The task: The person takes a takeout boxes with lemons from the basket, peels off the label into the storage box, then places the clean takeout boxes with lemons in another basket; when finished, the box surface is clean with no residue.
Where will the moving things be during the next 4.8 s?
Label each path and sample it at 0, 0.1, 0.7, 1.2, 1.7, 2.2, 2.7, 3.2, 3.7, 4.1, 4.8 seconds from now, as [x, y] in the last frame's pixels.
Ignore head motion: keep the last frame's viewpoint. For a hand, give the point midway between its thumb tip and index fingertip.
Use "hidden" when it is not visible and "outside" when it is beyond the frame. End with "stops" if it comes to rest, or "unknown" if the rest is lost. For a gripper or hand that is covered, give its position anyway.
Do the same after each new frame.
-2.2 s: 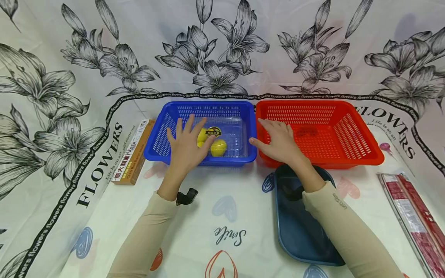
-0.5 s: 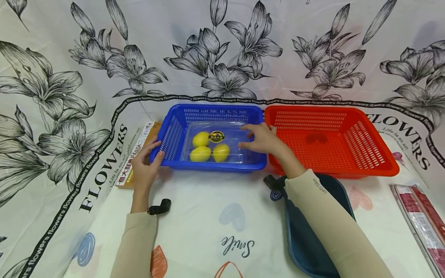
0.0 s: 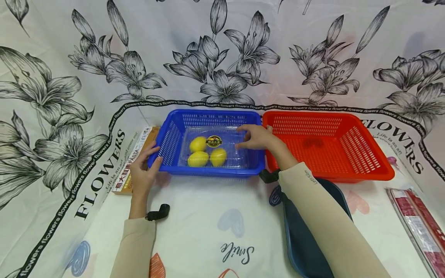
clear plastic takeout box with lemons: [213, 147] [213, 147] [213, 146] [213, 146] [210, 142] [208, 140] [210, 139] [209, 139] [202, 140] stops
round black and gold label: [213, 141] [213, 141] [213, 141] [213, 140] [211, 135] [208, 133] [209, 132] [209, 133] [201, 134] stops
right hand: [231, 139] [230, 140] [218, 142] [198, 164] [198, 157] [197, 147] [225, 126] [226, 129] [220, 129] [219, 132] [217, 131]

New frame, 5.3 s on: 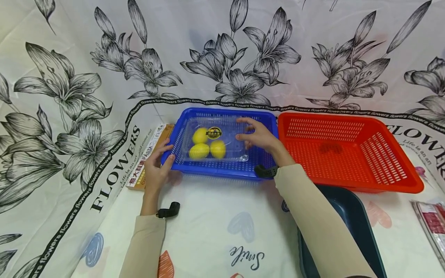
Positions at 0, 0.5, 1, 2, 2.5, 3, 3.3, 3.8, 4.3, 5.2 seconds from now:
clear plastic takeout box with lemons: [215, 139] [220, 136] [227, 136] [251, 129] [266, 154] [258, 189] [246, 210] [242, 223] [240, 218] [241, 217]
round black and gold label: [213, 133] [218, 130] [224, 131] [252, 122] [268, 146] [258, 183] [245, 205] [239, 217] [239, 211] [240, 210]
left hand: [166, 152] [167, 151] [166, 151] [167, 151] [167, 150] [167, 150] [167, 150] [167, 151] [167, 151] [169, 143]
right hand: [232, 129] [237, 125] [243, 124] [281, 119] [302, 144] [295, 180] [281, 199] [269, 212] [268, 210] [275, 199]

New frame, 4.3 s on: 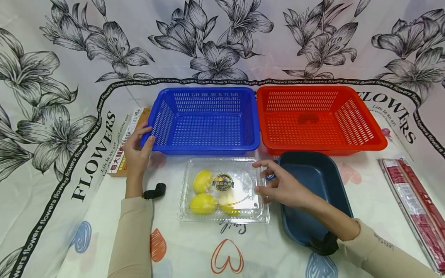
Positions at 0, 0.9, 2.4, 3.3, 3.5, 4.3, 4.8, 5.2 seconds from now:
round black and gold label: [222, 183] [223, 182] [223, 182] [222, 182] [222, 182] [231, 175] [278, 161] [294, 171]
left hand: [146, 133] [146, 124] [205, 180] [205, 180] unknown
right hand: [250, 179] [256, 168] [220, 175] [215, 183] [216, 182] [227, 172] [276, 158] [293, 166]

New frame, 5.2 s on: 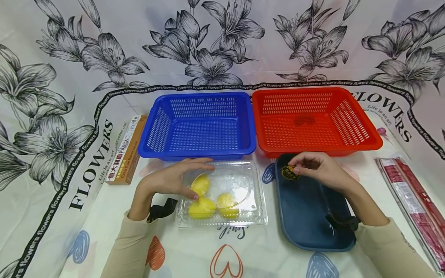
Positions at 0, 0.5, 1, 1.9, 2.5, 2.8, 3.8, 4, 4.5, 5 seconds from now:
left hand: [202, 186] [202, 185] [202, 185] [200, 184] [194, 180] [191, 180] [187, 181] [188, 180] [187, 180] [184, 181]
right hand: [289, 168] [288, 175] [287, 176] [290, 174] [331, 146] [350, 133] [362, 130] stops

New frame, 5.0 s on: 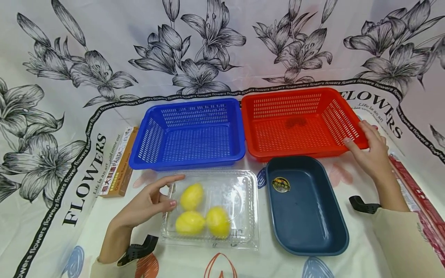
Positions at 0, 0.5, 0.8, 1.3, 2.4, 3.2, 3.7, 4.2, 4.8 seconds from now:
clear plastic takeout box with lemons: [211, 208] [219, 193] [232, 165] [264, 129] [301, 112] [308, 113] [308, 118] stops
left hand: [174, 191] [177, 173] [190, 149] [220, 113] [270, 97] [279, 100] stops

